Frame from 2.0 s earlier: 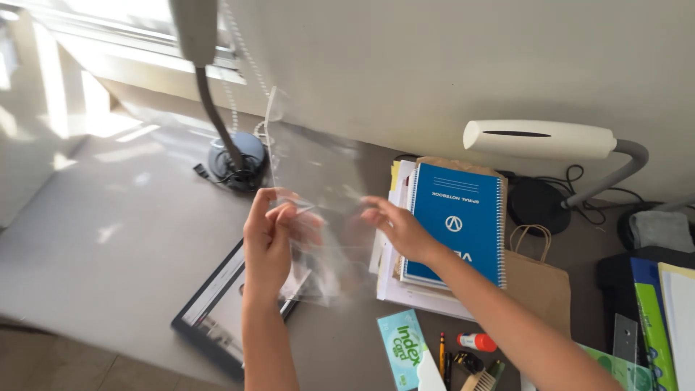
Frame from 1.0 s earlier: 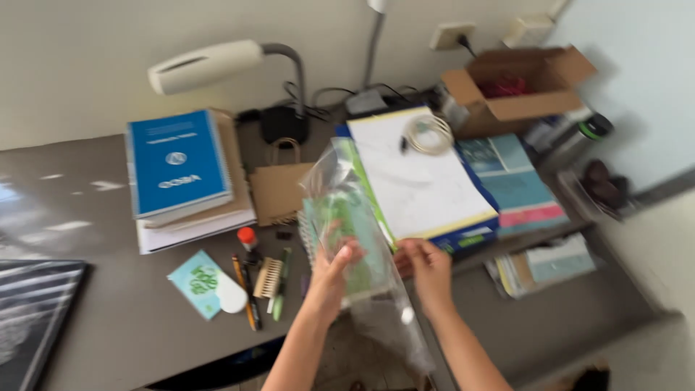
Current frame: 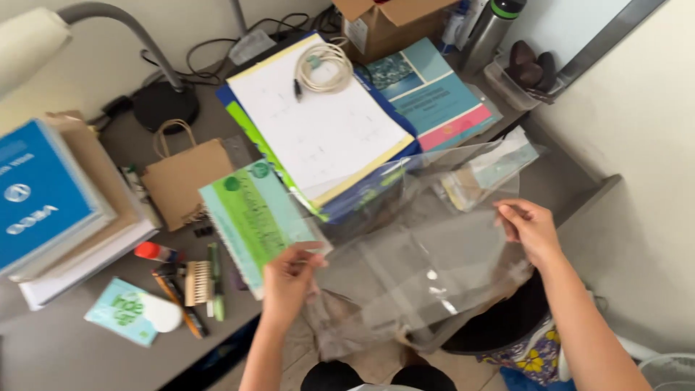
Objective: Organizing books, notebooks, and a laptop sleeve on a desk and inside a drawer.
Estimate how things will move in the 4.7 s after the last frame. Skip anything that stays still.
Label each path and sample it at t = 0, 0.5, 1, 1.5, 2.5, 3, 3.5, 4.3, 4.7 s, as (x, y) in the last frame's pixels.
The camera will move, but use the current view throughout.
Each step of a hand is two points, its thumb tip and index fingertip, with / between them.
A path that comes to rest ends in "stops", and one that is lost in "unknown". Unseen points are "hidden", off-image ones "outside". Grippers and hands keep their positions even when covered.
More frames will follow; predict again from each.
clear plastic envelope: (413, 255) (495, 226) (500, 230) (518, 232) (534, 220) (613, 195) (573, 206) (491, 173) (484, 192)
left hand: (318, 256)/(320, 246) (405, 259)/(406, 255) (414, 269)/(411, 265) (431, 266)/(416, 285) (474, 223)/(480, 212) (495, 181)/(484, 182) (473, 184)/(482, 180) (401, 221)/(405, 204) (395, 159)/(378, 134)
right hand: (501, 207)/(495, 204) (576, 186)/(541, 179) (536, 220)/(506, 216) (501, 215)/(504, 208) (483, 235)/(491, 212) (472, 242)/(479, 233) (470, 177)/(471, 169) (443, 138)/(434, 131) (410, 136)/(408, 135)

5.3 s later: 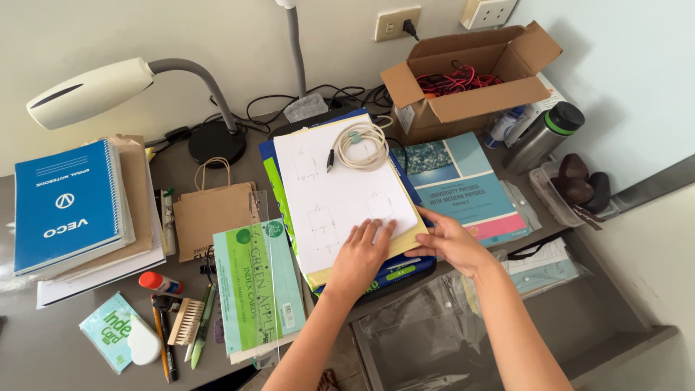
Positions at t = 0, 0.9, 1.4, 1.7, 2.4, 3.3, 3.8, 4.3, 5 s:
clear plastic envelope: (445, 320) (445, 320) (445, 320) (445, 320) (445, 320) (495, 344) (497, 301) (497, 312) (562, 342)
yellow lined paper pad: (396, 241) (439, 258) (482, 281) (496, 286) (560, 297) (569, 306) (573, 319) (579, 273) (674, 307)
white sheets with circuit sketches: (343, 193) (357, 193) (382, 220) (370, 215) (373, 215) (396, 212) stops
left hand: (384, 246)/(388, 220) (388, 254)/(412, 216) (403, 274)/(425, 237) (387, 275)/(384, 262) (426, 268)/(433, 244) (418, 293)/(412, 276) (421, 288)/(426, 269) (414, 282)/(429, 251) (444, 337)/(449, 338)
right hand: (417, 234)/(413, 210) (447, 236)/(450, 221) (483, 245)/(478, 230) (500, 246)/(491, 228) (592, 279)/(579, 258) (586, 276)/(570, 256) (579, 281)/(557, 261) (599, 247)/(588, 224) (632, 221)/(586, 209)

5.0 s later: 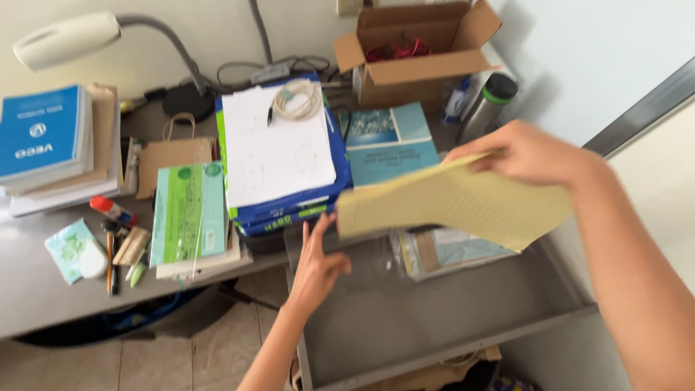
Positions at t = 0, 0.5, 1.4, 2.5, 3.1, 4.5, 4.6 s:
clear plastic envelope: (391, 244) (368, 291) (378, 298) (410, 296) (410, 289) (419, 269) (422, 264)
yellow lined paper pad: (456, 204) (374, 243) (356, 275) (410, 285) (393, 301) (408, 284) (407, 281)
left hand: (342, 267)/(343, 266) (329, 322)/(341, 317) (446, 305)/(467, 274) (334, 309)/(343, 298) (333, 252)/(325, 257) (410, 253)/(417, 254) (416, 249)/(424, 252)
right hand: (487, 160)/(451, 149) (390, 214)/(357, 217) (391, 252)/(361, 248) (455, 281)/(445, 268) (433, 302)/(428, 292) (426, 288)/(419, 281) (426, 287)/(421, 282)

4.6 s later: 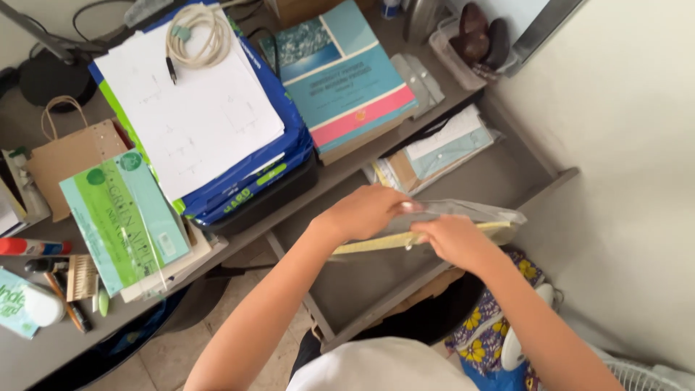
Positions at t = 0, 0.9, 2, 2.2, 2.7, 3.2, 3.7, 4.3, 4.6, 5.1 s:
clear plastic envelope: (418, 225) (395, 206) (365, 233) (356, 236) (342, 253) (342, 253) (342, 253) (342, 253) (350, 249) (361, 243)
yellow lined paper pad: (402, 238) (388, 224) (360, 226) (352, 230) (347, 245) stops
clear plastic ruler: (132, 212) (132, 212) (132, 212) (132, 212) (132, 212) (132, 212) (72, 210) (425, 206) (438, 253) (417, 206)
left hand: (408, 211)/(415, 209) (382, 186)/(393, 180) (356, 261)/(342, 234) (350, 282)/(344, 247) (332, 274)/(328, 249) (162, 248)/(91, 238) (89, 275)/(88, 279) (371, 266)/(375, 242) (409, 252)/(420, 223) (402, 244)/(409, 235)
right hand: (423, 238)/(417, 234) (418, 223)/(420, 219) (385, 214)/(388, 201) (377, 218)/(382, 202) (347, 252)/(339, 224) (181, 272)/(168, 256) (154, 273)/(138, 252) (428, 222)/(427, 214) (441, 249)/(434, 235) (428, 212)/(426, 201)

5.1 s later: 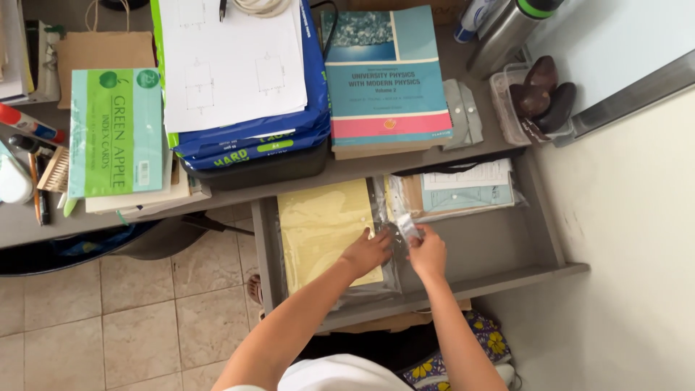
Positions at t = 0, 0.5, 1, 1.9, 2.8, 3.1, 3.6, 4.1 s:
clear plastic envelope: (335, 241) (331, 240) (326, 240) (314, 245) (321, 245) stops
clear plastic ruler: (404, 226) (385, 229) (377, 228) (299, 247) (294, 230) stops
large Green Apple index card pack: (116, 133) (116, 133) (116, 133) (116, 133) (116, 133) (122, 138) (139, 138) (164, 160)
left hand: (376, 258)/(386, 252) (363, 254)/(371, 252) (362, 267)/(371, 263) (347, 274)/(360, 262) (275, 245)/(285, 237) (103, 176)/(38, 167) (82, 183)/(75, 180) outside
right hand: (412, 236)/(415, 225) (386, 219)/(393, 204) (379, 219)/(381, 213) (323, 247)/(308, 236) (311, 221)/(304, 202) (188, 215)/(173, 195) (161, 183)/(165, 155) (131, 168)/(146, 151)

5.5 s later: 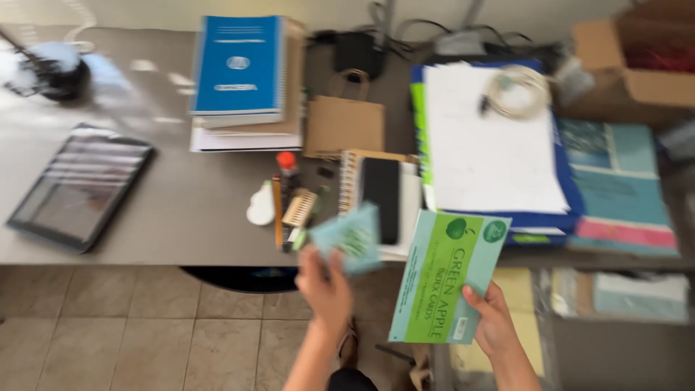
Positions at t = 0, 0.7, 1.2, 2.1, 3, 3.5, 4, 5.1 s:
clear plastic envelope: (510, 326) (510, 326) (506, 314) (535, 315) (530, 321) (521, 317) (514, 315) (501, 314)
large Green Apple index card pack: (450, 277) (607, 327) (611, 319) (570, 324) (521, 306) (518, 287) (494, 278) (494, 278)
small light blue index card pack: (347, 241) (576, 312) (575, 308) hidden (483, 351) stops
left hand: (334, 250)/(329, 254) (511, 351)/(535, 332) (523, 332)/(536, 324) (535, 323)/(538, 323) (490, 326)/(493, 304) (464, 327)/(463, 297) stops
right hand: (467, 288)/(458, 275) (598, 345)/(608, 339) (605, 329)/(609, 323) (564, 324)/(559, 309) (516, 298)/(508, 288) (526, 296)/(517, 271) (498, 290)/(502, 259) (497, 297)/(492, 294)

